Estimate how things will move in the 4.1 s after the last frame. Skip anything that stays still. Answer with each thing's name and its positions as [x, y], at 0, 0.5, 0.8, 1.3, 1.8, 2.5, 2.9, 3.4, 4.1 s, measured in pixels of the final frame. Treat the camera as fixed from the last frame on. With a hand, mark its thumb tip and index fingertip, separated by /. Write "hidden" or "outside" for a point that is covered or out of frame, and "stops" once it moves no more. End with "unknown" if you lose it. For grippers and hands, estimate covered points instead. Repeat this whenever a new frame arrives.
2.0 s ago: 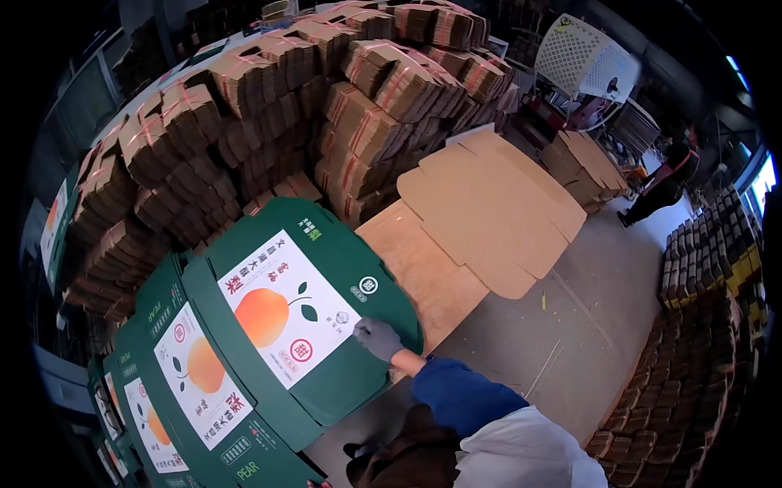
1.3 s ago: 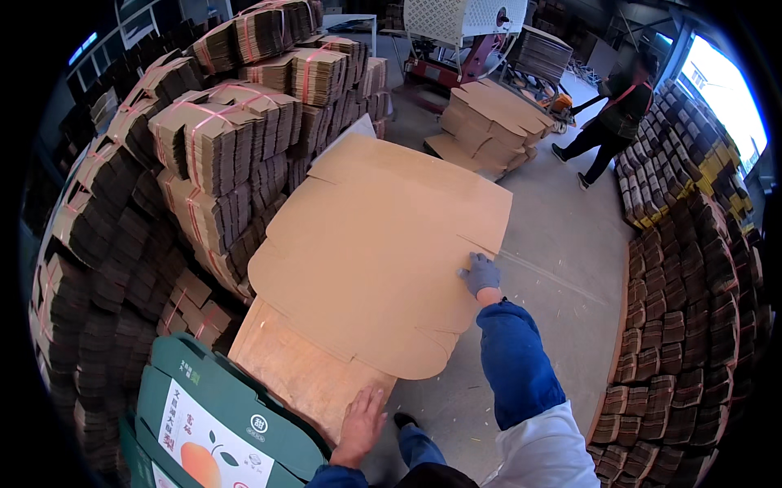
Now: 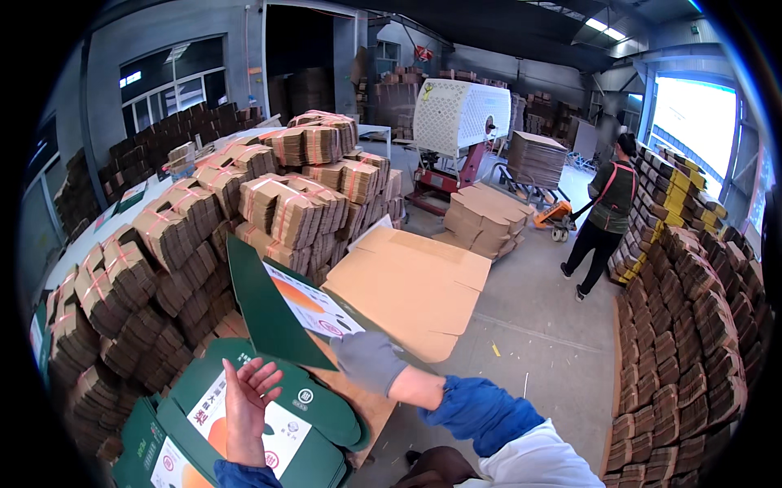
green pear-print carton lid sheet with brown back: [305, 311] [271, 410] [267, 389] [261, 404] [247, 392] [241, 411] [214, 447] stops
left hand: [223, 360]/[261, 362] [274, 467]/[279, 464] [297, 487]/outside outside outside outside outside outside outside
right hand: [348, 354]/[350, 350] [323, 459]/[331, 448] [241, 332]/[244, 326] [222, 324]/[234, 327] [152, 354]/[159, 350] [159, 382]/[165, 375] [157, 393]/[165, 386] [160, 397]/[166, 389] [163, 399]/[169, 389]

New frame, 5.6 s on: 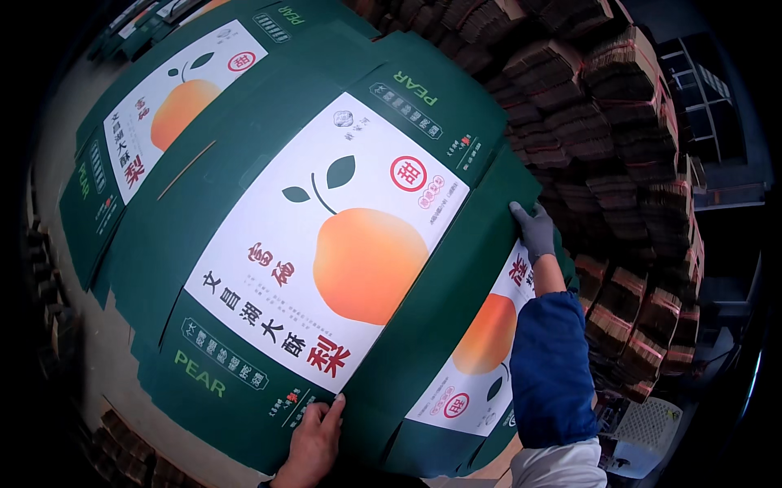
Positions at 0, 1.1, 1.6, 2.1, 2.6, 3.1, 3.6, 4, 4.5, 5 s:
green carton body sheet with PEAR lettering: [177, 107] [177, 107] [177, 107] [177, 107] [177, 107] [177, 107] [177, 107] [177, 107] [168, 14] hidden
left hand: [339, 426]/[341, 401] [339, 426]/[343, 401] [338, 420]/[339, 397] [337, 430]/[340, 408] [345, 407]/[349, 385] [152, 309]/[143, 296] [103, 253]/[119, 258] [144, 335]/[158, 295] [130, 426]/[121, 353] unknown
right hand: [514, 203]/[521, 205] [504, 205]/[526, 203] [410, 219]/[431, 178] [431, 181]/[445, 149] [343, 302]/[362, 262] [337, 348]/[352, 307] [332, 333]/[347, 294] [283, 369]/[324, 343] [286, 351]/[321, 326] [284, 381]/[309, 356]

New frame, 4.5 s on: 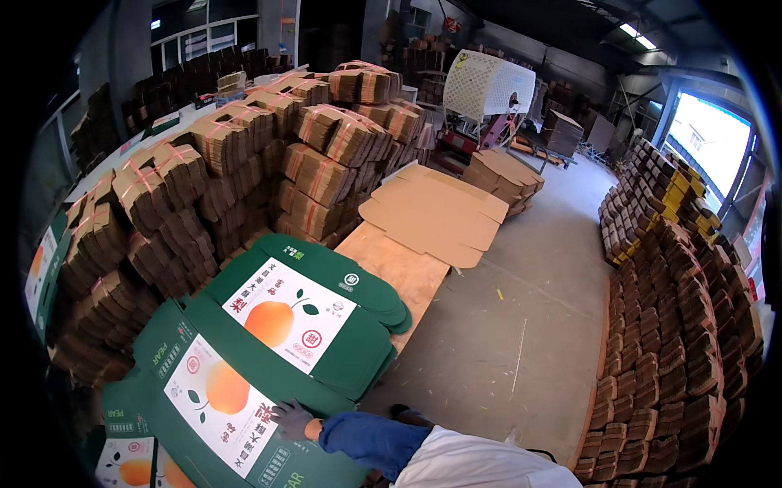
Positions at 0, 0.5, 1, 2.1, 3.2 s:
green carton body sheet with PEAR lettering: [128, 457] [95, 422] [222, 379] [233, 384] hidden
green pear-print carton lid sheet with brown back: [436, 213] [436, 213] [436, 213] [436, 213] [454, 206]
left hand: outside/[221, 485] outside [342, 469]/[334, 470] [390, 419]/[377, 423] [448, 277]/[435, 264]
right hand: [283, 437]/[273, 417] [293, 441]/[286, 425] [440, 363]/[436, 359] [422, 305]/[419, 306] [493, 212]/[495, 214]

